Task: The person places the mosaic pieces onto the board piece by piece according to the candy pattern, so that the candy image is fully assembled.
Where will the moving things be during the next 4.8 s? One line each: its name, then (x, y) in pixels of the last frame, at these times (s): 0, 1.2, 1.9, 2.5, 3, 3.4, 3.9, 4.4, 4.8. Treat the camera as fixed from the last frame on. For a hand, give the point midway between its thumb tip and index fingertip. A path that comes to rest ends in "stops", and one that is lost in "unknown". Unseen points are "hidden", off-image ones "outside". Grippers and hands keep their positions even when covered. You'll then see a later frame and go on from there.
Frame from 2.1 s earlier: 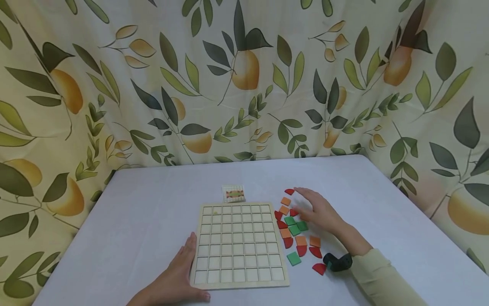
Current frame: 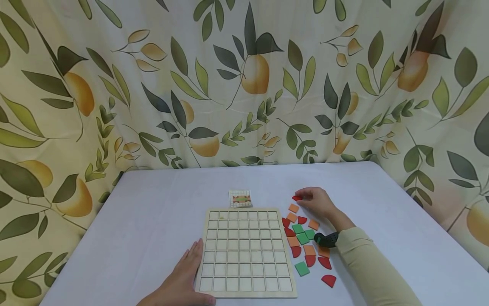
red quarter-circle tile: (296, 198) (297, 207) (288, 217) (279, 229) (277, 233) stops
right hand: (304, 197) (305, 206) (294, 218) (285, 229) (284, 233) (284, 232) (285, 233) (284, 233) (287, 228)

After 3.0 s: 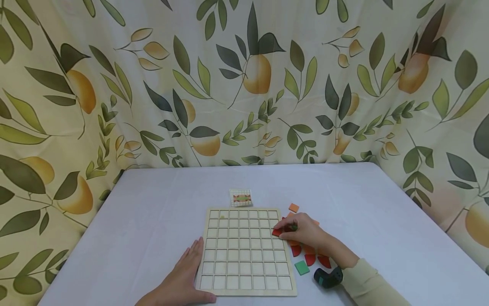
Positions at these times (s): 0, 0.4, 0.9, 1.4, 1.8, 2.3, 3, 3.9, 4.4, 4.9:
right hand: (284, 232) (284, 232) (285, 232) (285, 232) (288, 227) (297, 213) (301, 205) stops

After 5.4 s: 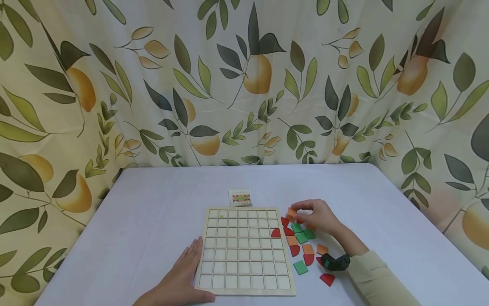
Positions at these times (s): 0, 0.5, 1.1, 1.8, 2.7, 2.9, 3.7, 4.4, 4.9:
orange square tile: (292, 212) (287, 221) (282, 233) (282, 243) (278, 242) stops
right hand: (299, 211) (294, 221) (291, 233) (289, 243) (286, 242) (286, 242) (291, 234) (307, 218) (308, 217)

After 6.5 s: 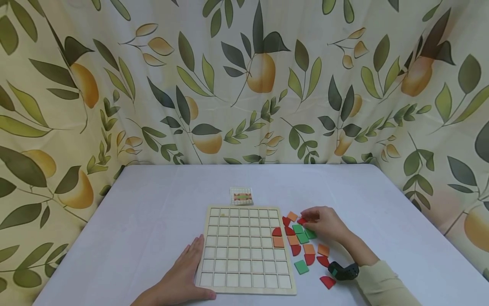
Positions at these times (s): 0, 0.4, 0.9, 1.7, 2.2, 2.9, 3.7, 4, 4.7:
red quarter-circle tile: (302, 221) (302, 223) (295, 235) (284, 252) (285, 253) (281, 254) stops
right hand: (309, 219) (310, 221) (301, 235) (291, 253) (294, 251) (289, 254) (289, 253) (289, 253) (296, 229)

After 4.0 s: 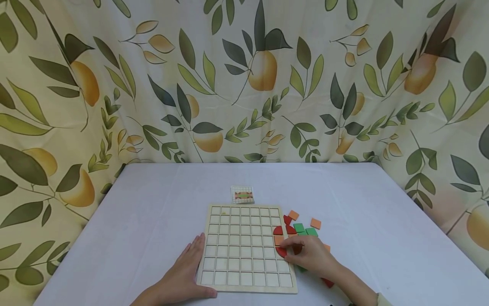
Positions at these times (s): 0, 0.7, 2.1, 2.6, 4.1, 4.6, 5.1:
right hand: (290, 252) (297, 227) (299, 221) (297, 220) (299, 220) (297, 219) (284, 222)

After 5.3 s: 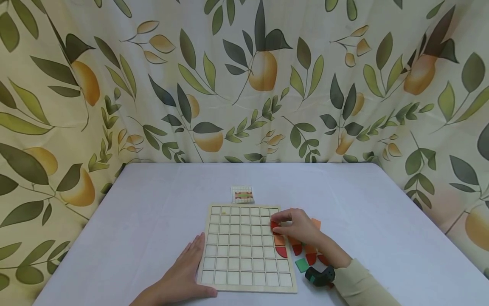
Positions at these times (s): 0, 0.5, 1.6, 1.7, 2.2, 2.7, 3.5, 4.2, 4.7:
red quarter-circle tile: (274, 225) (269, 228) stops
right hand: (279, 223) (273, 227) (270, 229) (271, 229) (286, 228) (300, 230) (310, 227) (311, 224) (310, 221)

